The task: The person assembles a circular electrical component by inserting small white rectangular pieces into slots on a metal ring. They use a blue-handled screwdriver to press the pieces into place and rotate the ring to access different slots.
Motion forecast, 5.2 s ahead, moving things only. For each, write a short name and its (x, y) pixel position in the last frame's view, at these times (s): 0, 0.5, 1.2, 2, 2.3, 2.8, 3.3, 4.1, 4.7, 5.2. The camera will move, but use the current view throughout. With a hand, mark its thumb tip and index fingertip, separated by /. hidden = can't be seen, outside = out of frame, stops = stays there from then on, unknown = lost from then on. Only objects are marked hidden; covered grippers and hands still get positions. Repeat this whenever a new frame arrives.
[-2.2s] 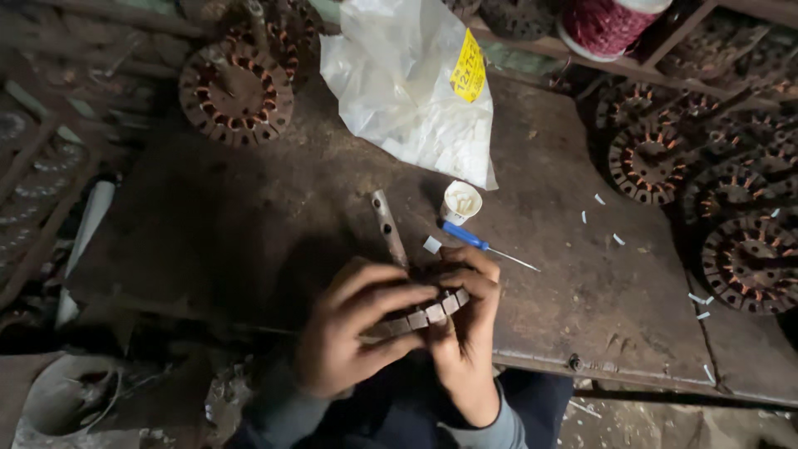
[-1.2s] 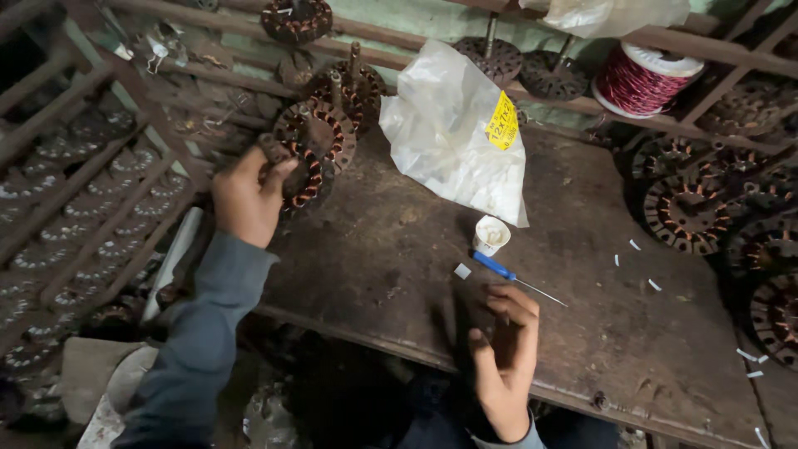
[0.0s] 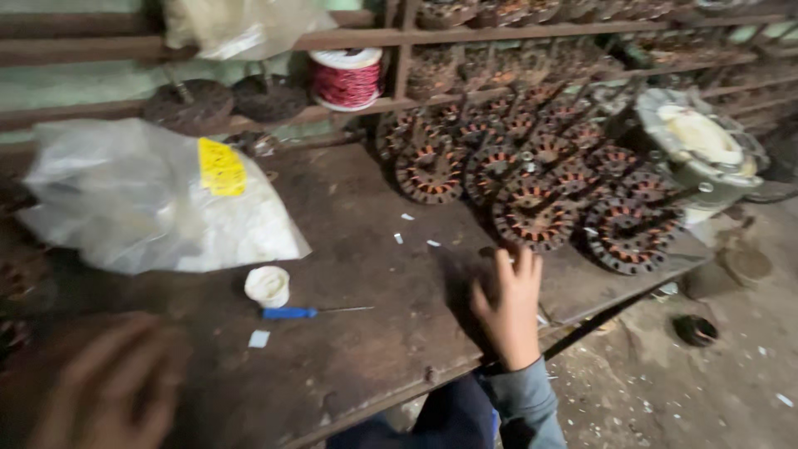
copper-wound metal stator ring with shaft: (431, 172) (431, 172) (417, 177) (307, 399) (287, 396) (315, 388) (318, 392) (219, 403) (244, 391) (251, 415)
small white rectangular piece: (258, 338) (258, 338) (258, 338) (258, 338) (258, 338) (258, 338) (258, 338) (258, 338) (270, 377) (282, 420)
left hand: (163, 346)/(149, 327) (468, 187)/(454, 137) (438, 147)/(433, 133) (262, 341)/(277, 355) (224, 339)/(247, 347) (281, 418)/(244, 388) (300, 415)/(283, 404) outside/(162, 437) (198, 445)/(195, 419) outside/(217, 429)
right hand: (471, 280)/(480, 254) (453, 283)/(468, 274) (451, 275)/(470, 268) (329, 395)/(323, 362) (320, 366)/(316, 348) (311, 397)/(317, 382) (304, 408)/(317, 392) (301, 352)/(290, 323) (364, 443)/(324, 404) (310, 418)/(308, 406)

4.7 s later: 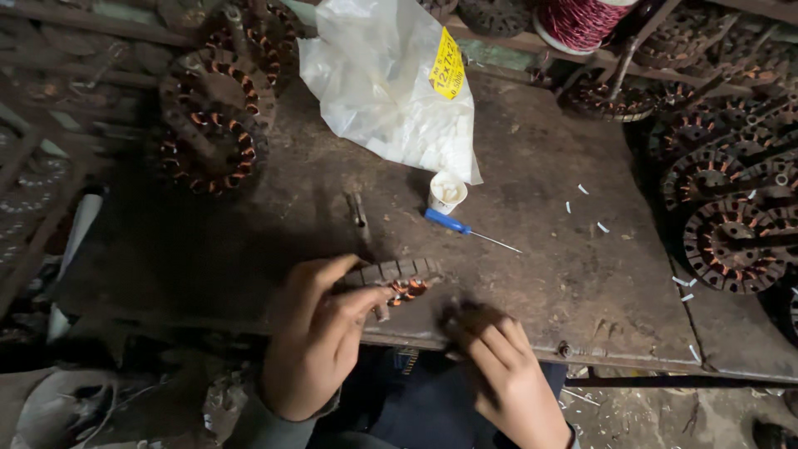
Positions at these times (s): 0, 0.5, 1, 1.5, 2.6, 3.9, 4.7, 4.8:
copper-wound metal stator ring with shaft: (384, 279) (386, 300) (394, 307) (394, 308) (392, 310) (399, 311) (380, 332) (386, 341)
small white rectangular piece: (433, 280) (448, 326) (409, 326) (418, 335) hidden hidden hidden hidden
left hand: (363, 308)/(376, 288) (385, 324)/(399, 305) (391, 338)/(383, 314) (404, 334)/(399, 289) (400, 334)/(401, 288) (400, 338)/(404, 286) (403, 368)/(372, 315) (406, 387)/(373, 327)
right hand: (473, 375)/(456, 327) (459, 334)/(466, 325) (419, 345)/(435, 337) (433, 342)/(446, 353) (422, 355)/(434, 337) (426, 374)/(434, 326) (392, 399)/(425, 307) (387, 398)/(419, 314)

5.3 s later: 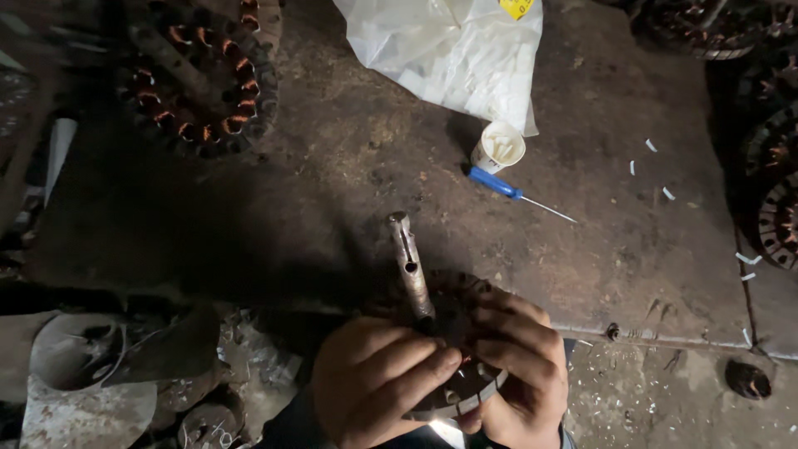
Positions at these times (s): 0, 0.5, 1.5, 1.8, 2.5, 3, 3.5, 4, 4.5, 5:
copper-wound metal stator ring with shaft: (441, 349) (436, 355) (442, 331) (434, 336) (435, 350) (472, 279) (463, 279) (482, 301) stops
blue-handled screwdriver: (516, 193) (516, 193) (516, 193) (516, 193) (516, 193) (516, 193) (516, 193) (516, 193) (751, 330) (681, 367)
left hand: (482, 414)/(450, 350) (457, 436)/(446, 362) (452, 360)/(446, 320) (447, 375)/(438, 329) (460, 384)/(454, 349) (497, 301)/(477, 255) (480, 311)/(481, 257) (500, 331)/(502, 281) (512, 324)/(511, 280) (510, 327)/(508, 284)
right hand: (450, 371)/(487, 343) (450, 384)/(485, 356) (468, 355)/(475, 316) (442, 383)/(473, 310) (457, 392)/(484, 329) (500, 318)/(531, 296) (477, 301)/(501, 297) (538, 215)/(547, 183) (663, 310)/(689, 310) (622, 349)/(665, 332)

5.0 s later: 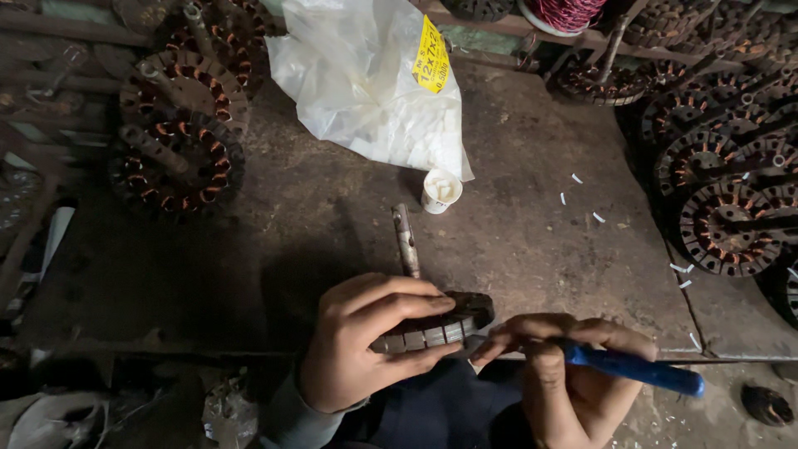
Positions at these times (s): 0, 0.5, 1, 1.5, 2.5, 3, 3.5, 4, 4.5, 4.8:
copper-wound metal stator ring with shaft: (426, 324) (429, 323) (432, 327) (432, 329) (398, 302) (391, 296) stops
blue-handled screwdriver: (583, 355) (563, 396) (566, 379) (536, 315) (503, 244) (495, 242) stops
small white rectangular piece: hidden hidden hidden hidden hidden hidden hidden hidden (475, 269) (492, 257)
small bunch of white rectangular pieces: hidden hidden hidden hidden hidden hidden hidden (476, 239) (480, 279) (469, 272)
left hand: (453, 345)/(444, 304) (448, 352)/(447, 304) (453, 351)/(446, 305) (451, 355)/(453, 304) (408, 318)/(393, 273) (399, 312)/(385, 270) (401, 317)/(382, 274) stops
right hand: (545, 350)/(579, 331) (513, 373)/(546, 369) (521, 364)/(546, 364) (440, 411)/(443, 402) (502, 266)/(507, 240) (457, 192)/(444, 184) (452, 195)/(444, 185) (479, 236)/(479, 226) (494, 275)/(489, 264) (494, 270)/(491, 258)

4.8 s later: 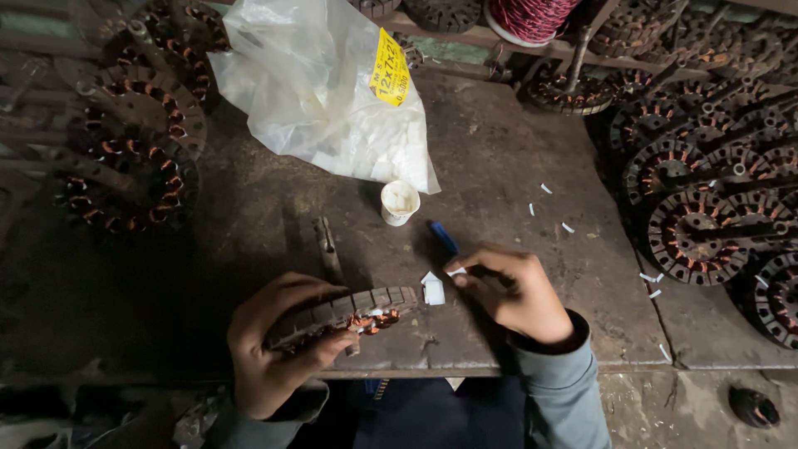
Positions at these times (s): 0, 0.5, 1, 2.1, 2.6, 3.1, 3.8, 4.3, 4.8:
copper-wound metal stator ring with shaft: (343, 317) (350, 320) (349, 331) (359, 336) (365, 336) (371, 348) (365, 345) (368, 346) (371, 342)
small white rectangular piece: (456, 271) (434, 334) (385, 348) hidden (407, 356) hidden hidden hidden hidden
left hand: (347, 339)/(332, 291) (354, 343)/(341, 291) (359, 364)/(351, 307) (377, 368)/(363, 310) (381, 360)/(367, 322) (377, 367)/(369, 329) (379, 372)/(364, 333) (379, 370)/(369, 329) (386, 367)/(369, 327)
right hand: (459, 284)/(455, 272) (460, 334)/(445, 318) (397, 363)/(407, 352) (414, 364)/(411, 358) (425, 352)/(443, 367) (416, 406)/(415, 362) (399, 421)/(399, 363) (403, 399)/(407, 359) (423, 404)/(413, 363)

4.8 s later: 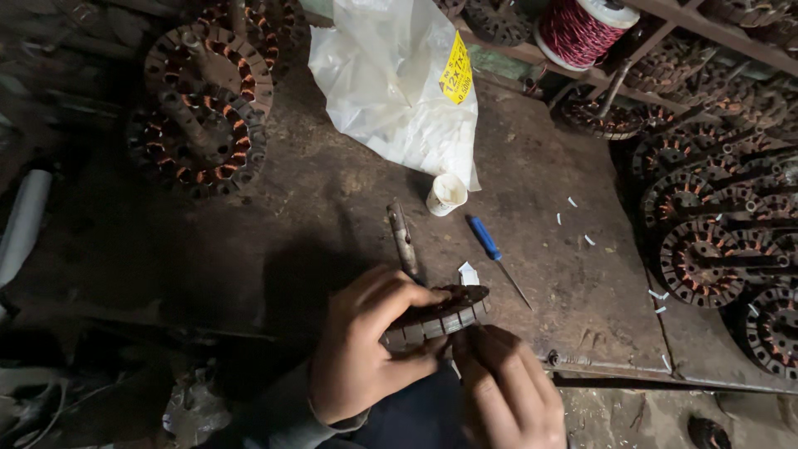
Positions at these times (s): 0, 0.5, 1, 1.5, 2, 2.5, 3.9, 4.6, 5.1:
copper-wound metal stator ring with shaft: (431, 317) (431, 313) (433, 311) (421, 334) (418, 370) (412, 372) (438, 289) (451, 302) (439, 304)
blue-handled screwdriver: (496, 256) (496, 256) (496, 256) (496, 256) (496, 256) (496, 256) (573, 288) (585, 328) (548, 320)
left hand: (443, 342)/(433, 303) (447, 345)/(439, 298) (446, 341)/(434, 299) (431, 364)/(424, 313) (430, 422)/(427, 364) (436, 436)/(419, 364) (467, 316)/(442, 272) (472, 319)/(458, 285) (457, 318)/(443, 283)
right hand: (466, 380)/(466, 341) (466, 380)/(466, 337) (461, 376)/(462, 334) (452, 370)/(471, 303) (421, 402)/(449, 364) (415, 401)/(448, 366) (532, 289)/(567, 260) (545, 322)/(574, 318) (511, 315)/(543, 298)

